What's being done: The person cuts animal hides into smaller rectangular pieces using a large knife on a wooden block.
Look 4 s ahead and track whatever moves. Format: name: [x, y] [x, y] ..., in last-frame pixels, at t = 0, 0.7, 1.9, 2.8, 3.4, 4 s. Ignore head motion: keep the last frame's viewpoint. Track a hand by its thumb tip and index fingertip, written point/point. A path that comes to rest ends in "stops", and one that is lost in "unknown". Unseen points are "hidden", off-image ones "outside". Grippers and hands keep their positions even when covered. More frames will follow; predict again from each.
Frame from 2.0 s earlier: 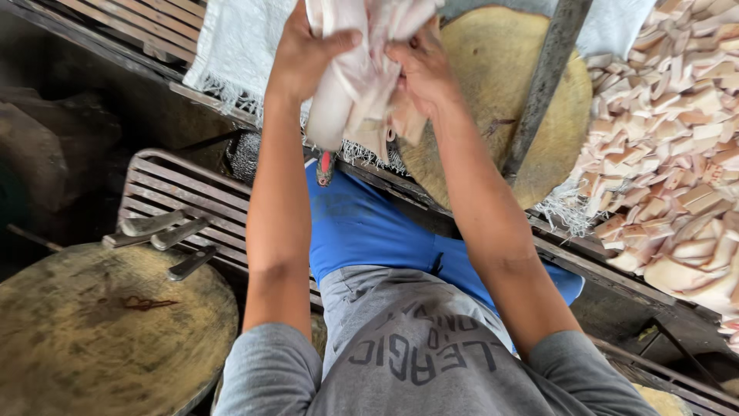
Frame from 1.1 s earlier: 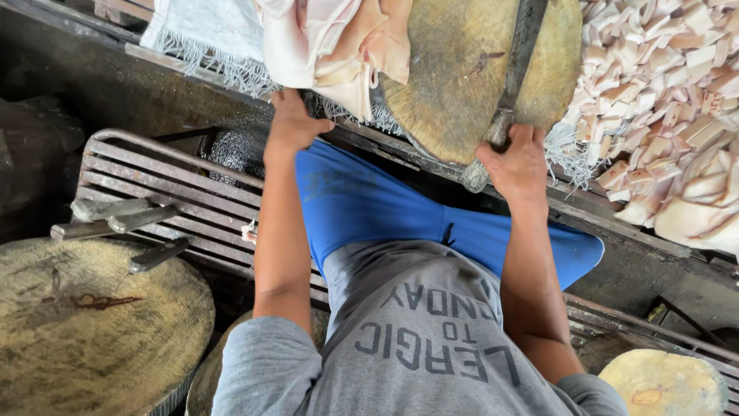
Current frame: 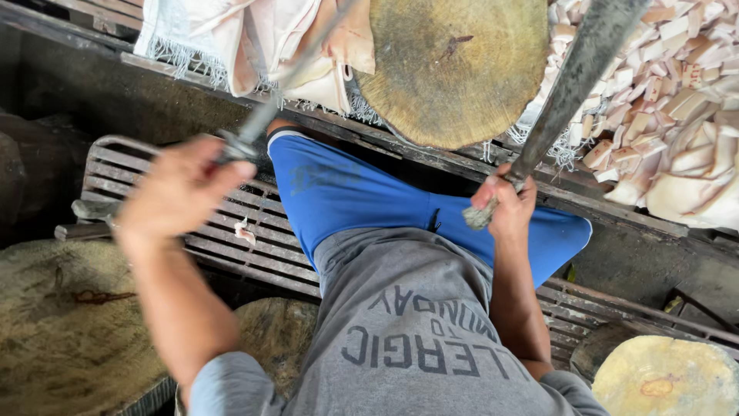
large knife: [566, 98] [419, 120] [386, 78] [396, 96] [687, 152] [492, 112]
honing steel with red and black handle: [283, 87] [457, 80] [513, 120] [520, 130] [557, 176] [471, 122]
left hand: [250, 170]/[227, 176] [405, 157]/[395, 171] [437, 194]/[427, 205] [443, 195]/[429, 204] [455, 224]/[457, 218] [403, 200]/[399, 206]
right hand: [490, 179]/[498, 174] [456, 220]/[466, 214] [499, 177]/[511, 172] [475, 203]/[484, 199] [580, 196]/[586, 193] [557, 179]/[574, 169]

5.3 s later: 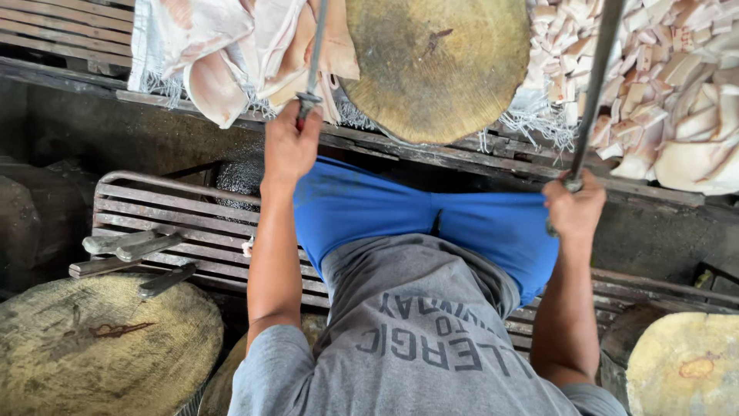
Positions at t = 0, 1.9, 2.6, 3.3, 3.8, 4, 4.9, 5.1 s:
large knife: [597, 87] [509, 50] [521, 108] [505, 107] [470, 113] [466, 116] [456, 114] [458, 113]
honing steel with red and black handle: [314, 64] [292, 79] stops
white hide piece with pink patch: hidden hidden [478, 81] [447, 91] [435, 85] [439, 81] [440, 95] [434, 97]
right hand: [555, 185]/[558, 182] [495, 135]/[496, 133] [524, 189]/[528, 190] [524, 194]/[537, 164] [505, 199]/[512, 168] [502, 199]/[508, 168] [489, 201]/[495, 170] [492, 199]/[498, 167]

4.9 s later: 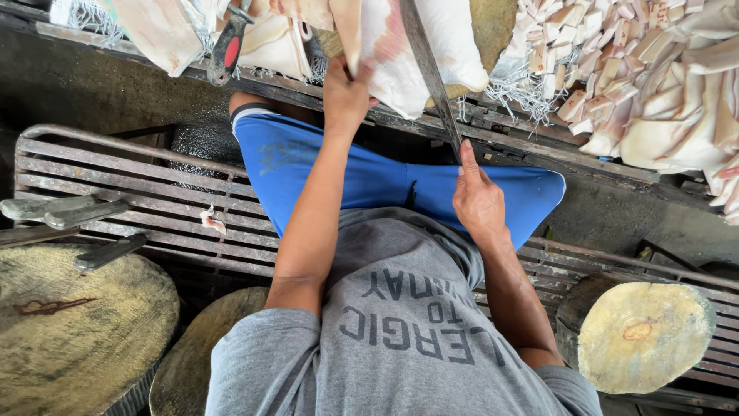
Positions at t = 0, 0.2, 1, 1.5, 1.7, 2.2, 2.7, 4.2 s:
large knife: [432, 75] [434, 73] [438, 80] [412, 69] [439, 63] [411, 57] [494, 70] [452, 59]
white hide piece with pink patch: [416, 49] [409, 51] [408, 49] [401, 62] [395, 61] [443, 30] [443, 30] [416, 77]
white hide piece with pink patch: hidden hidden hidden hidden hidden [342, 59] outside [359, 13]
left hand: [370, 59]/[357, 57] [356, 58]/[362, 56] [348, 51]/[356, 54] [355, 89]/[363, 94] [355, 90]/[362, 96] [336, 57]/[345, 54] outside [394, 78]/[379, 51]
right hand: [460, 173]/[468, 140] [463, 172]/[472, 137] [478, 185]/[485, 148] [446, 158]/[452, 119] [468, 151]/[482, 113] [456, 155]/[460, 117] [488, 156]/[511, 119] [467, 165]/[480, 127]

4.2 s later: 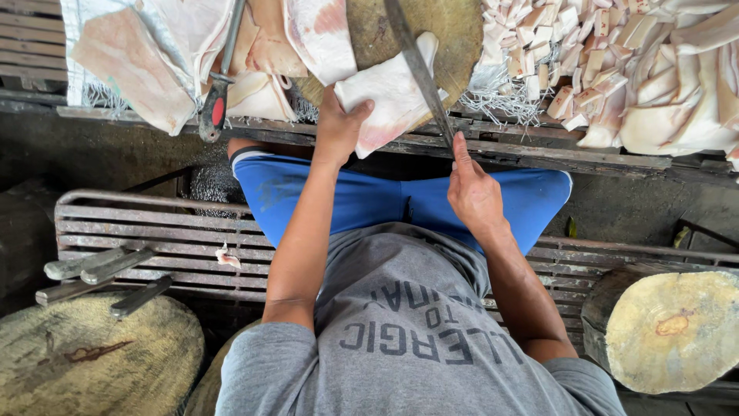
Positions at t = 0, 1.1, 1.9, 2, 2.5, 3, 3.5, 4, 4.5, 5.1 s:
large knife: [423, 75] [458, 90] [421, 95] [416, 95] [436, 86] [616, 139] [428, 92] [499, 99] [532, 83] [518, 73]
white hide piece with pink patch: [390, 98] [398, 92] [400, 89] [394, 98] [400, 82] [399, 81] [405, 81] [419, 77] [448, 77] hidden
left hand: [371, 102]/[354, 80] [389, 88]/[371, 72] [379, 92]/[366, 85] [379, 93]/[369, 82] [387, 93]/[364, 75] [361, 90]/[343, 75] [395, 99]/[358, 55] [398, 95]/[377, 43] [399, 73]/[477, 36] [395, 47]/[406, 20]
right hand: [455, 172]/[460, 134] [471, 170]/[483, 133] [470, 182]/[489, 148] [456, 181]/[461, 143] [458, 179]/[467, 142] [528, 192]/[578, 176] [453, 178]/[463, 140] [490, 165]/[515, 127] [504, 163]/[535, 130] [496, 159]/[524, 124]

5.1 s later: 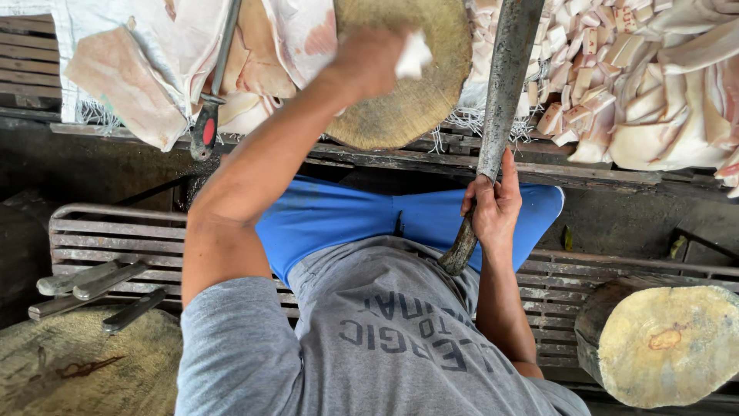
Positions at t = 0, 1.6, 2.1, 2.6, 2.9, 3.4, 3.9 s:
large knife: [502, 98] [477, 96] [449, 105] [442, 107] [485, 126] [590, 175] [408, 110]
white hide piece with pink patch: [303, 37] [277, 40] [370, 112] [368, 125] [377, 124] [374, 124] [371, 130]
left hand: [382, 72]/[393, 46] outside [346, 137]/[339, 116] [353, 149]/[342, 123] [357, 149]/[347, 123] [369, 143]/[358, 112] [369, 145]/[358, 115]
right hand: [483, 181]/[509, 147] [469, 175]/[490, 138] [460, 189]/[476, 155] [468, 196]/[485, 164] [464, 195]/[473, 172] [521, 219]/[561, 208] [438, 191]/[444, 157]

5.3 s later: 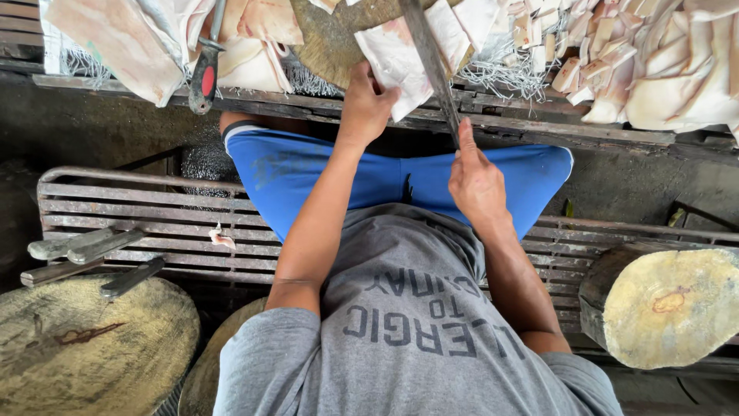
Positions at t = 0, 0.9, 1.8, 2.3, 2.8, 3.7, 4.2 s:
large knife: [431, 60] [437, 50] [431, 81] [409, 75] [465, 65] [455, 64] [449, 63]
white hide piece with pink patch: [402, 60] [403, 60] [364, 82] [368, 88] [407, 59] [427, 51] [421, 62]
left hand: [397, 91]/[377, 67] [392, 90]/[389, 65] [357, 80]/[360, 76] [358, 85]/[361, 80] [407, 69]/[391, 64] [383, 45]/[362, 40] [408, 47]/[394, 26]
right hand: [458, 161]/[467, 119] [463, 139]/[469, 94] [475, 172]/[478, 134] [460, 170]/[463, 131] [475, 149]/[492, 108] [502, 159]/[532, 126] [464, 142]/[477, 99]

